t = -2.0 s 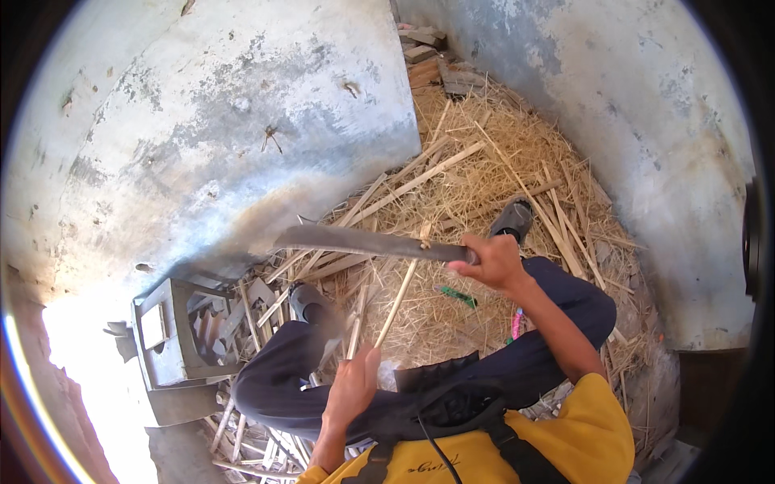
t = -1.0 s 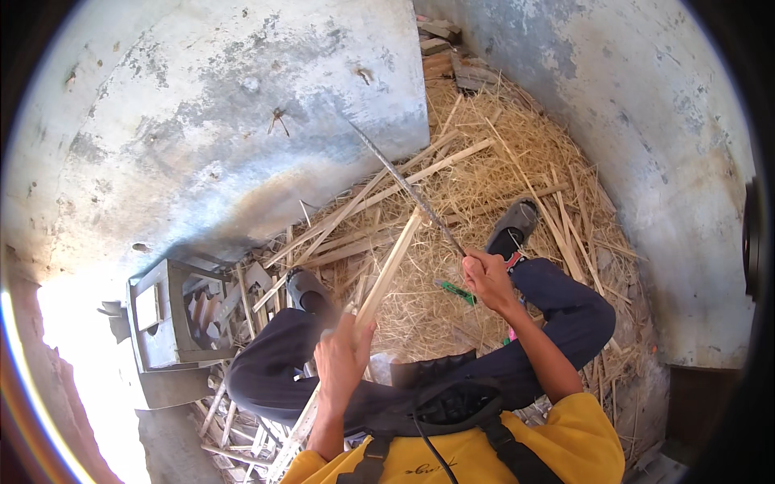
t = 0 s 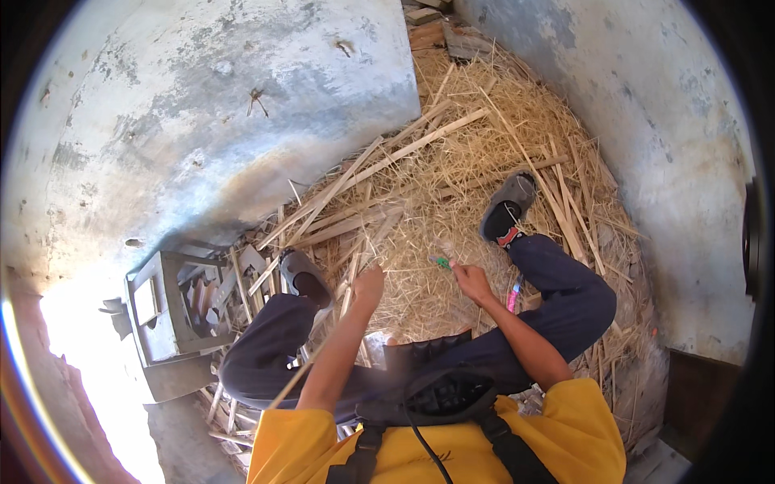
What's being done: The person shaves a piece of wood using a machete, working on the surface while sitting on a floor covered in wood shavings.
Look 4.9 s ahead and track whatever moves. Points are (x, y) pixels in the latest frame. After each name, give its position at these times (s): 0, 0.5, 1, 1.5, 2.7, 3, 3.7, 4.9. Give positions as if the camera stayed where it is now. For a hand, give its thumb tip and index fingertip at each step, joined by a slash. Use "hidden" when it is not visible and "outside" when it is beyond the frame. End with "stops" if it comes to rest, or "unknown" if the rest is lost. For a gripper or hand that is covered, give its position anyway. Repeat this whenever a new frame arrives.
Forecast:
steel machete: (434, 237) (417, 250) (422, 242) (426, 275) (424, 251) (432, 267) (429, 248) (426, 247)
long pale wooden stick: (339, 329) (344, 340) (345, 342) (344, 343) (337, 345) stops
left hand: (381, 276)/(374, 273) (379, 286)/(378, 284) (380, 283)/(380, 283) (382, 283)/(382, 283) (389, 283)/(379, 287) (394, 282)/(383, 287) (392, 280)/(380, 292) (391, 281)/(382, 297)
right hand: (451, 264)/(459, 281) (437, 270)/(443, 281) (446, 273)/(449, 288) (446, 279)/(454, 293) (442, 267)/(447, 282) (447, 279)/(456, 293) (446, 275)/(450, 285) (443, 270)/(449, 285)

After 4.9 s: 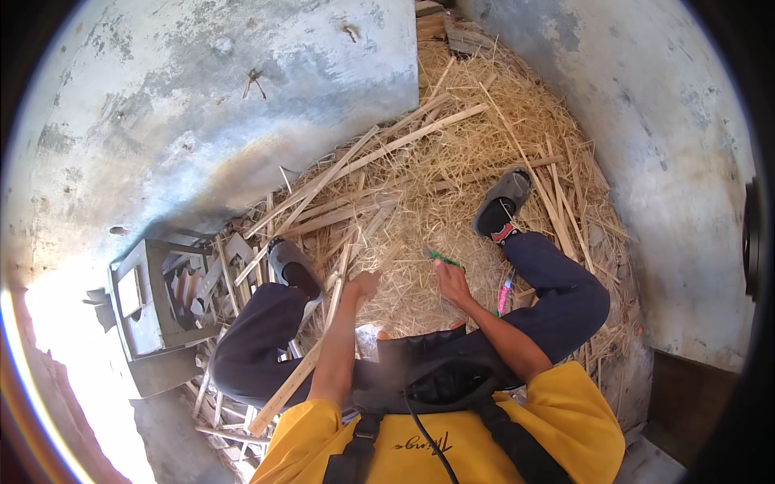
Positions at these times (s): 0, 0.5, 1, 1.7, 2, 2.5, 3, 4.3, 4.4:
steel machete: (423, 240) (407, 232) (413, 246) (340, 256) (361, 199) (375, 182) (475, 124) (426, 244) (421, 241)
long pale wooden stick: (327, 338) (338, 339) (338, 339) (367, 296) (355, 295) (361, 290) (363, 292) (345, 335) (343, 337)
left hand: (384, 272)/(374, 288) (387, 274)/(378, 280) (386, 270)/(378, 277) (374, 300)/(357, 302) (359, 303)/(349, 305) (369, 300)/(357, 299) (357, 301)/(361, 333) (391, 279)/(381, 285) (390, 280)/(380, 286)
right hand: (439, 263)/(444, 278) (436, 264)/(442, 273) (436, 271)/(448, 280) (421, 266)/(438, 240) (437, 245)/(454, 227) (438, 240)/(453, 223) (502, 206)/(481, 239) (444, 266)/(451, 287) (442, 264)/(449, 284)

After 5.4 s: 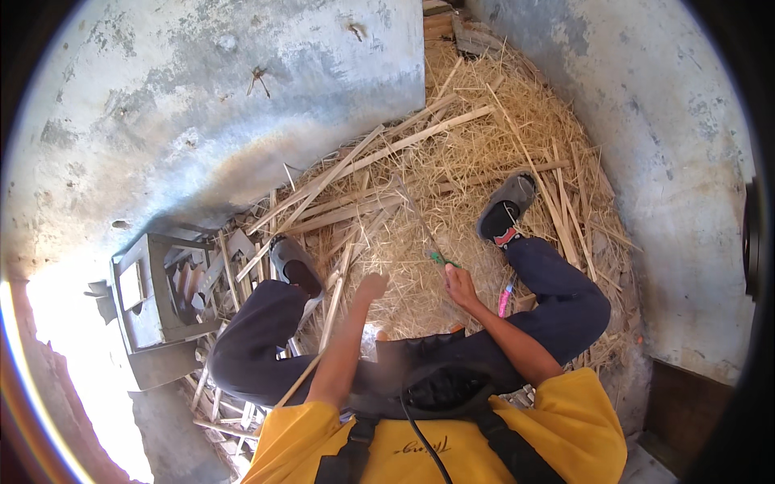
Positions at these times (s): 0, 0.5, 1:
steel machete: (424, 226) (429, 268) (434, 270)

